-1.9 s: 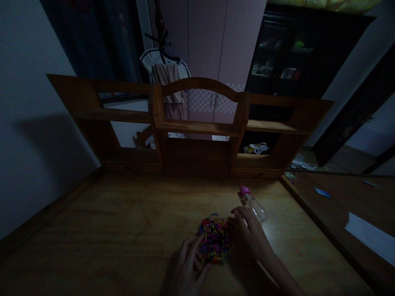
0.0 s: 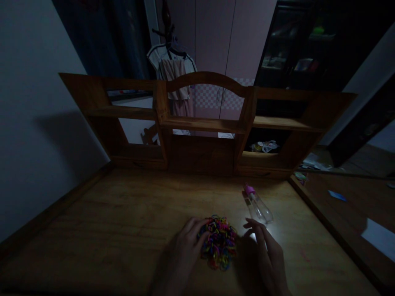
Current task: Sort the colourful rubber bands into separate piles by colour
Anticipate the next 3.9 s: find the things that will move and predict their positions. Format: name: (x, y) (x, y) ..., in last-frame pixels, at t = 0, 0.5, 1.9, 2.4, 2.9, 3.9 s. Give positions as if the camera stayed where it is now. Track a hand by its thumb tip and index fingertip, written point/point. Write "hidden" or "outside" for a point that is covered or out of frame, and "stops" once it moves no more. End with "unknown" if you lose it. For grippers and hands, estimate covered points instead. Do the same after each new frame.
dark green rubber band: hidden hidden (185, 207) (162, 192) (167, 194) (167, 194)
left hand: (206, 232)/(212, 223) (211, 229)/(211, 232) (179, 206)/(176, 207) (161, 192)/(160, 187) (164, 199)/(165, 196) (197, 231)/(201, 224)
right hand: (259, 231)/(249, 223) (254, 234)/(245, 225) (252, 235)/(242, 230) (250, 237)/(240, 233) (247, 237)/(242, 241) (247, 237)/(241, 240)

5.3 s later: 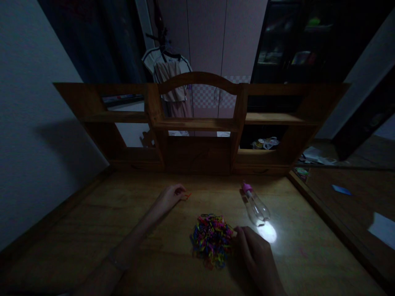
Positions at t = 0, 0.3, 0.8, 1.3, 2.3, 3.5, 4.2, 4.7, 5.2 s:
pile of colourful rubber bands: (212, 239) (212, 239) (212, 239) (212, 239) (212, 239) (237, 250) (236, 249) (239, 252) (242, 253)
left hand: (185, 193)/(187, 192) (184, 197)/(186, 193) (185, 206)/(187, 204) (209, 210)/(210, 209) (187, 222)/(191, 225) (225, 231)/(224, 219) (224, 227)/(223, 213) (231, 222)/(235, 216) (235, 219)/(239, 215)
right hand: (239, 234)/(237, 243) (240, 233)/(237, 242) (240, 234)/(236, 243) (241, 235)/(238, 243) (240, 234)/(236, 242) (248, 233)/(239, 221) (239, 262)/(250, 232) (230, 265)/(250, 229) (241, 261)/(253, 229)

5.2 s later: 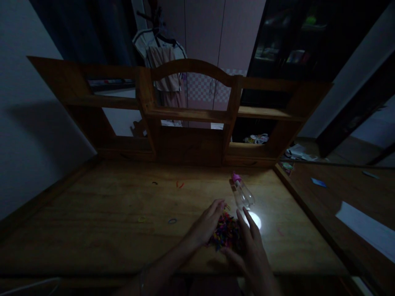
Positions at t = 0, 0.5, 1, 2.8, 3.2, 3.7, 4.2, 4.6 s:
pile of colourful rubber bands: (227, 233) (210, 230) stops
left hand: (223, 203)/(227, 201) (189, 220)/(194, 217) (190, 222)/(196, 221) (199, 226)/(203, 232) (196, 229)/(202, 233) (192, 223)/(196, 210) unknown
right hand: (226, 240)/(239, 212) (218, 216)/(213, 213) (223, 200)/(221, 202) (236, 223)/(233, 211) (237, 220)/(232, 206) unknown

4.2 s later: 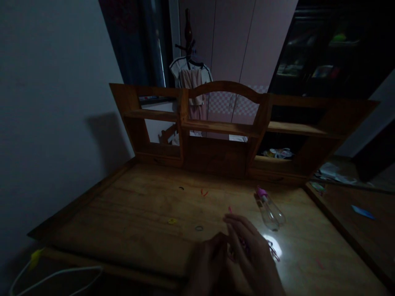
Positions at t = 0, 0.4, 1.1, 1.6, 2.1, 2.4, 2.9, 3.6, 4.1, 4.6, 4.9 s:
yellow rubber band: hidden hidden hidden hidden hidden hidden hidden (238, 238) (209, 229) (170, 222) (171, 221)
right hand: (231, 233)/(222, 223) (274, 255)/(269, 241) (247, 236)/(243, 234) (248, 236)/(243, 235) (246, 239)/(242, 236) (242, 241)/(237, 239) (243, 240)/(240, 240) (255, 236)/(251, 229) (281, 237)/(276, 236) stops

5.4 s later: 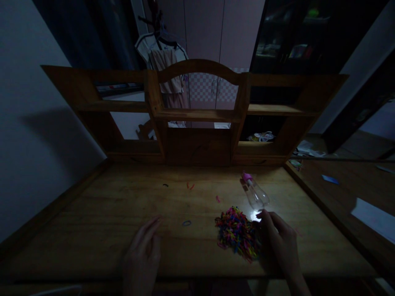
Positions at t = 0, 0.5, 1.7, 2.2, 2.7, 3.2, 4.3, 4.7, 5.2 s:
left hand: (159, 234)/(164, 222) (225, 244)/(230, 234) (226, 237)/(230, 228) (223, 231)/(225, 229) (219, 229)/(222, 229) (189, 225)/(189, 223) (233, 245)/(241, 240) (230, 238)/(235, 238) (208, 223)/(212, 220)

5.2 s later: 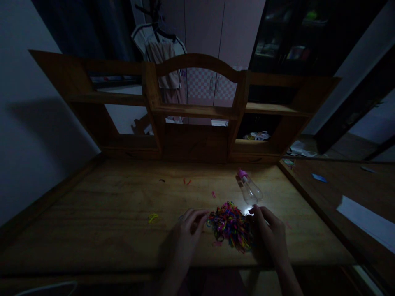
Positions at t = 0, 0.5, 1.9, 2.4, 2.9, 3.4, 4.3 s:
blue rubber band: (210, 214) (198, 221) (186, 217) stops
yellow rubber band: hidden (208, 218) (195, 213) (178, 215) (153, 218) stops
left hand: (204, 216)/(208, 214) (193, 217)/(193, 215) (180, 214)/(181, 210) (155, 239)/(157, 234) (154, 250)/(153, 244) (160, 249)/(162, 241) (161, 248)/(162, 242)
right hand: (256, 209)/(251, 213) (227, 225)/(225, 215) (200, 225)/(190, 219) (200, 224)/(189, 221) (142, 227)/(148, 213) (242, 212)/(240, 206) (236, 211)/(237, 213)

